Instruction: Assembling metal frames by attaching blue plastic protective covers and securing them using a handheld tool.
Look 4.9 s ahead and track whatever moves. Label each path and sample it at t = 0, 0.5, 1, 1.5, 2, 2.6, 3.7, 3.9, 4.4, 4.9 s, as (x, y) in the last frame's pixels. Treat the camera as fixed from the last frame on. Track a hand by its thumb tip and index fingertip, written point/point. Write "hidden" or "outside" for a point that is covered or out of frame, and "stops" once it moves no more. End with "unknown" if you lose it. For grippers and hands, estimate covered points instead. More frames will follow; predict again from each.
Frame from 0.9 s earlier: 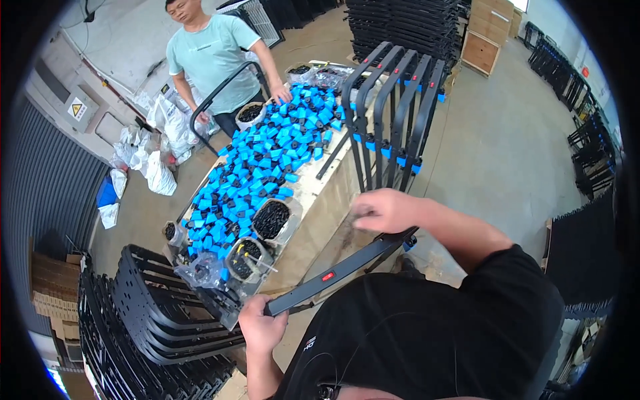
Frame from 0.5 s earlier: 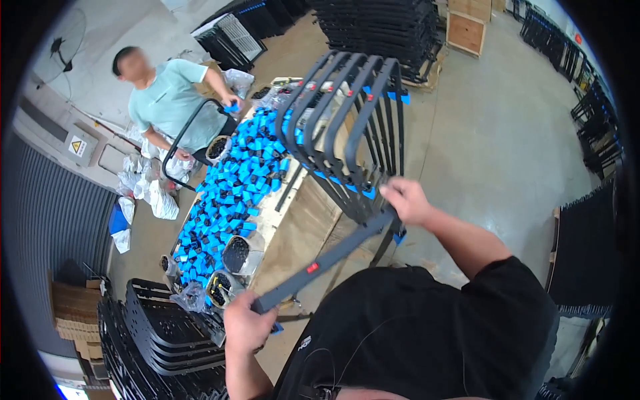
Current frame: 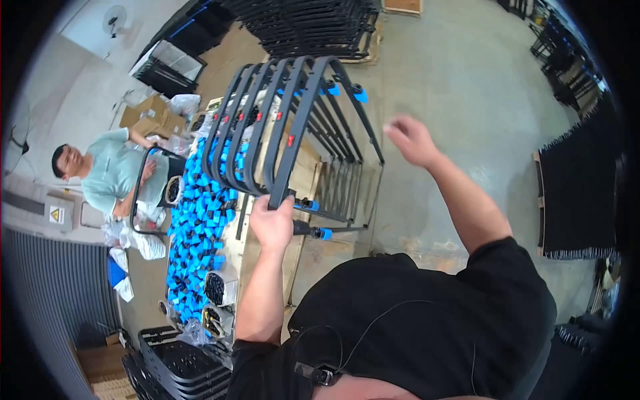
black metal frame with blue covers and red tab: (297, 138) (314, 111) (307, 116) (319, 161) stops
plain black U-shaped metal frame: hidden hidden hidden hidden hidden (173, 386) (165, 388) (170, 399) outside outside
left hand: (288, 199)/(282, 203) (307, 162)/(301, 167) (302, 173)/(291, 171) (313, 327)/(309, 326) (344, 366)/(348, 366) (294, 393)/(295, 395) (176, 396)/(184, 396) outside outside outside
right hand: (391, 131)/(394, 131) (454, 253)/(455, 252) (439, 217)/(442, 218) (411, 232)/(414, 232) (331, 254)/(335, 252) (261, 310)/(261, 304) (252, 318)/(255, 312) (261, 318)/(265, 312) (272, 319)/(276, 314) (250, 353)/(252, 348)

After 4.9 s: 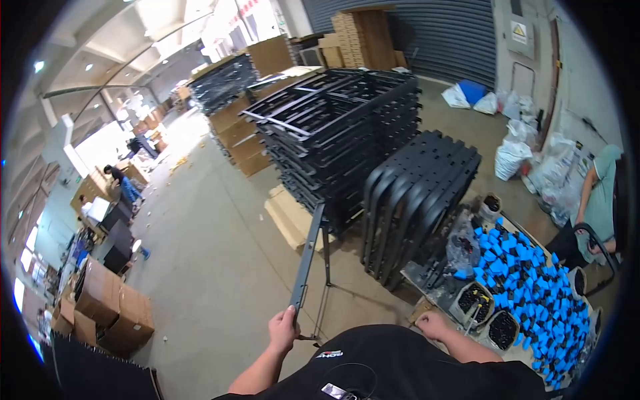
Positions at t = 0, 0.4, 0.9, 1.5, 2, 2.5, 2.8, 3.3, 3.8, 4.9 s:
plain black U-shaped metal frame: (308, 255) (295, 246) (281, 264) (338, 363) (451, 386) (476, 347) (495, 320) (500, 310) stops
left hand: (291, 306)/(295, 318) (306, 280)/(317, 289) (254, 289)/(255, 295) (276, 330)/(272, 333) (383, 328)/(377, 337) (432, 283)/(426, 289) (455, 262)/(446, 269) (466, 261)/(455, 270) (476, 260)/(472, 258) (500, 287)/(488, 280)
right hand: (416, 325)/(418, 325) (341, 294)/(344, 287) (307, 319)/(315, 310) (409, 381)/(418, 380) outside (505, 382)/(512, 382) (524, 356)/(529, 357) (534, 348)/(538, 348) (521, 359)/(528, 363) (498, 332)/(507, 324)

